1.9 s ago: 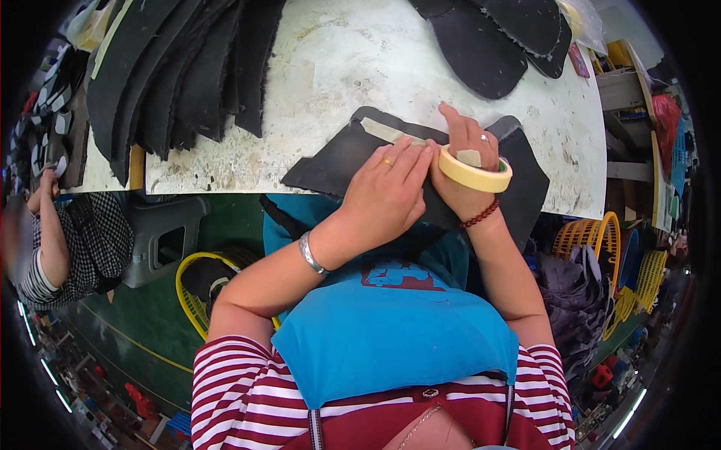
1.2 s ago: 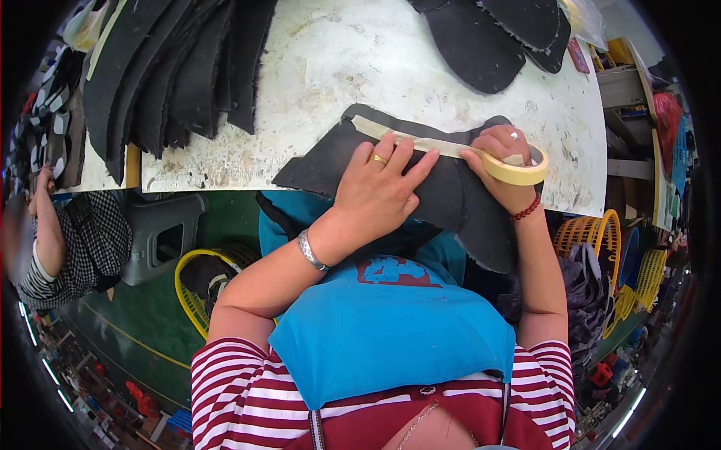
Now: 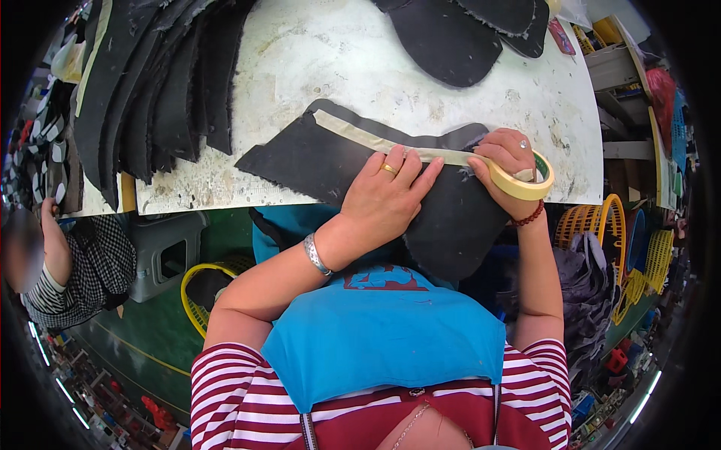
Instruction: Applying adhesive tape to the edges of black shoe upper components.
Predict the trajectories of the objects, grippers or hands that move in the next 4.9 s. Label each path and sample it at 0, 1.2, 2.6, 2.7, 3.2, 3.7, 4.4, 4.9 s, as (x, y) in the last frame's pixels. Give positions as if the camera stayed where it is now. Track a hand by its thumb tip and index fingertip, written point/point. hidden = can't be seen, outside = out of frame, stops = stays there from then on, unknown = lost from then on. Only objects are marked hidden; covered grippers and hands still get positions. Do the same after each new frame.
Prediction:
roll of cream masking tape: (519, 175) (519, 161) (521, 179) (522, 178) (526, 187) (530, 160) (505, 152) (557, 227)
black shoe upper piece: (394, 180) (393, 180) (387, 181) (389, 177) (370, 174) (149, 8) (148, 53) (148, 53)
black shoe upper piece: (496, 11) (496, 11) (496, 11) (496, 11) (496, 11) (496, 11) outside (457, 69)
left hand: (410, 199)/(437, 163) (439, 194)/(453, 169) (466, 156)/(456, 138) (466, 152)/(451, 146) (449, 124)/(446, 133) unknown
right hand: (473, 158)/(482, 152) (477, 152)/(481, 135) (478, 154)/(488, 160) (478, 152)/(488, 157) (470, 150)/(474, 151) (484, 116)/(492, 110) (461, 123)/(465, 119) (518, 180)/(523, 176)

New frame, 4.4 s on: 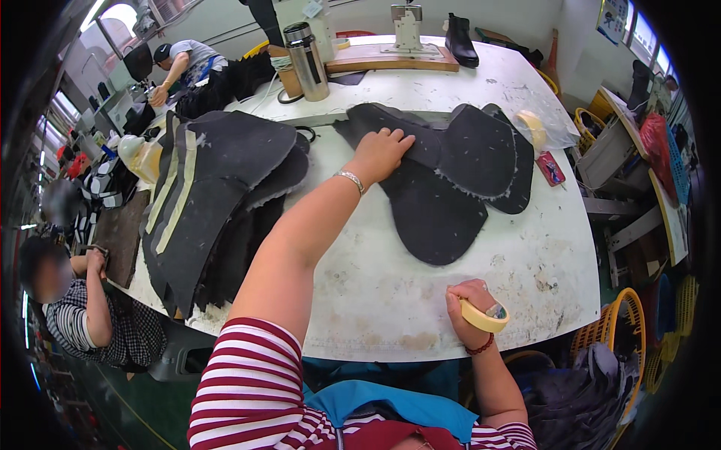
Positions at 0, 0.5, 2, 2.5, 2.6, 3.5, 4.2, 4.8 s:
roll of cream masking tape: (484, 315) (512, 375) (425, 310) (418, 306) (418, 306) (464, 294) (455, 301) (488, 298)
black shoe upper piece: (442, 146) (439, 261) (409, 317) (411, 318) (410, 314) (412, 321) stops
left hand: (397, 160)/(410, 138) (412, 291)/(431, 274) (356, 279)/(349, 286) (358, 289)/(358, 282) (371, 306)/(378, 292) (383, 322)/(388, 295) (404, 330)/(411, 302) (404, 329)/(421, 301)
right hand: (449, 296)/(451, 293) (479, 346)/(482, 343) (386, 290)/(397, 298) (387, 289)/(392, 291) (388, 290)/(393, 291) (424, 289)/(435, 288) (422, 287)/(425, 267) (447, 291)/(459, 292)

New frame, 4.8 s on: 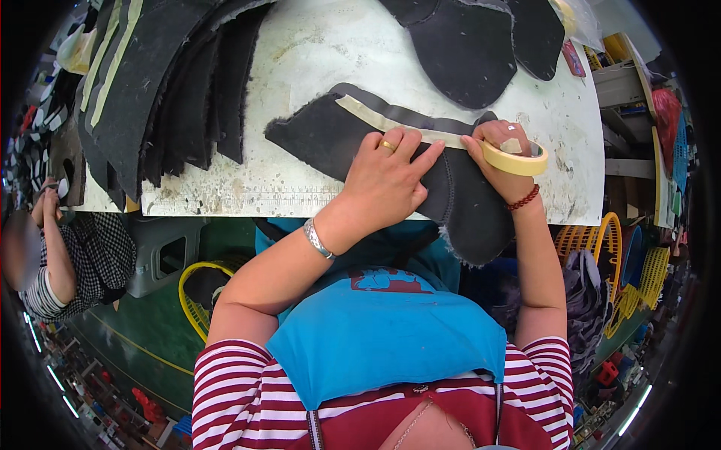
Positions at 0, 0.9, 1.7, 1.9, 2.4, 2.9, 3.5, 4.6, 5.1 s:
roll of cream masking tape: (515, 157) (529, 187) (517, 198) (514, 194) (491, 195) (500, 202) (519, 200) (493, 204) (503, 215)
black shoe upper piece: (419, 169) (405, 157) (408, 162) (408, 158) (424, 171) (416, 169) (415, 161) (406, 212) (419, 226)
left hand: (416, 180)/(439, 146) (428, 187)/(447, 152) (428, 187)/(449, 151) (429, 184)/(454, 149) (441, 193)/(475, 171) (428, 194)/(459, 169) (443, 197)/(468, 170) (446, 170)/(436, 184) (433, 166)/(437, 180)
right hand: (466, 139)/(481, 143) (482, 157)/(491, 144) (479, 160)/(490, 174) (478, 157)/(490, 169) (467, 164)/(470, 166) (467, 175)/(481, 170) (486, 168)/(494, 170) (454, 175)/(460, 172) (454, 177)/(464, 176)

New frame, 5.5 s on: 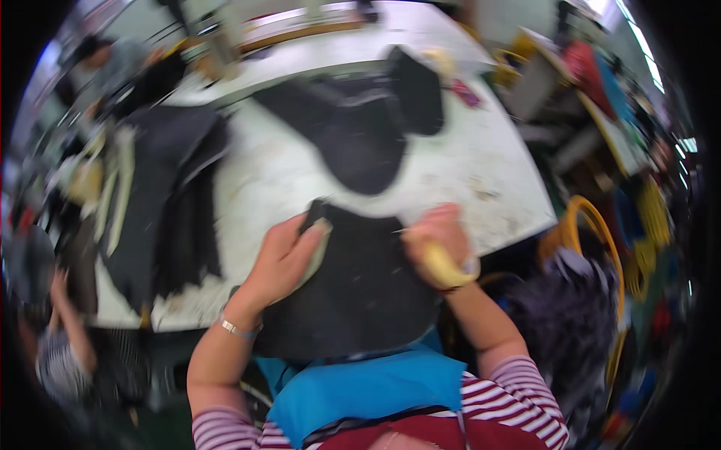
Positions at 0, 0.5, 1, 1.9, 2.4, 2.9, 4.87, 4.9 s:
roll of cream masking tape: (449, 265) (431, 250) (415, 248) (427, 253) (421, 239) (409, 242) (399, 218) (400, 217)
black shoe upper piece: (338, 287) (122, 184) (128, 176) (123, 253) stops
black shoe upper piece: (344, 129) (344, 129) (344, 129) (339, 130) (362, 239) (347, 251) (352, 263) (353, 263)
left hand: (319, 227)/(316, 238) (106, 139)/(93, 127) (139, 170)/(123, 151) (327, 175)/(326, 141) (390, 280)/(390, 249) (335, 274)/(336, 286) (330, 282)/(326, 253) (331, 283)/(327, 252)
right hand: (401, 246)/(404, 245) (397, 231)/(398, 225) (378, 234)/(378, 231) (391, 238)/(391, 233) (395, 231)/(382, 228) (365, 254)/(365, 227) (362, 230)/(368, 221) (362, 230)/(368, 222)

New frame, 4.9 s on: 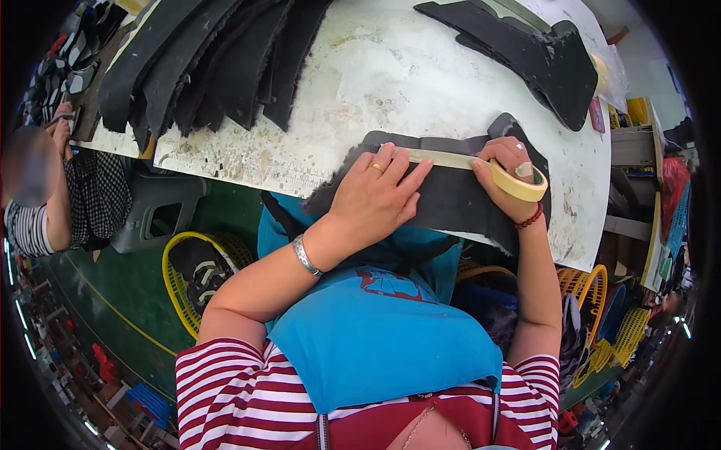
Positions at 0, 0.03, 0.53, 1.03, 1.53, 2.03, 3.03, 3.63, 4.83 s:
roll of cream masking tape: (518, 180) (518, 180) (495, 192) (505, 192) (526, 219) (529, 211) (517, 218) (547, 215) (530, 227)
black shoe upper piece: (451, 191) (451, 191) (428, 187) (420, 188) (427, 191) (428, 192) (421, 192) (428, 192) (428, 196)
left hand: (409, 194)/(428, 162) (410, 195)/(429, 163) (414, 170)/(436, 151) (427, 199)/(449, 172) (427, 205)/(457, 176) (426, 204)/(453, 176) (455, 220)/(476, 189) (452, 224)/(472, 194) (451, 226)/(479, 199)
right hand: (475, 163)/(487, 160) (473, 163)/(485, 160) (464, 169)/(469, 168) (480, 177)/(491, 144) (494, 193)/(499, 190) (492, 189)/(500, 192) (486, 186)/(497, 192) (508, 195)/(517, 184) (503, 197)/(510, 204)

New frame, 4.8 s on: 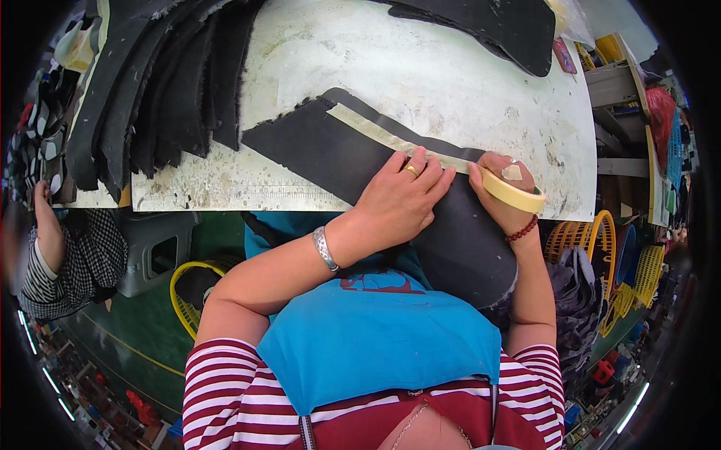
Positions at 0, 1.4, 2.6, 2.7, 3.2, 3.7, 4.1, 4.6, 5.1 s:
roll of cream masking tape: (513, 189) (520, 188) (504, 191) (502, 188) (512, 163) (493, 146) (494, 141) (483, 143) (484, 147)
black shoe upper piece: (394, 180) (396, 179) (370, 170) (362, 168) (293, 141) (167, 11) (160, 17) (160, 23) (151, 27)
left hand: (426, 206)/(449, 171) (445, 208)/(463, 175) (448, 144)/(432, 148) (441, 141)/(427, 148) (299, 26)/(297, 41) outside unknown
right hand: (476, 164)/(486, 170) (482, 161)/(491, 162) (464, 146)/(467, 145) (457, 144)/(462, 145) (488, 122)/(491, 119) (469, 112)/(470, 109) (469, 112)/(469, 108) (451, 116)/(453, 111) (448, 120)/(451, 116)

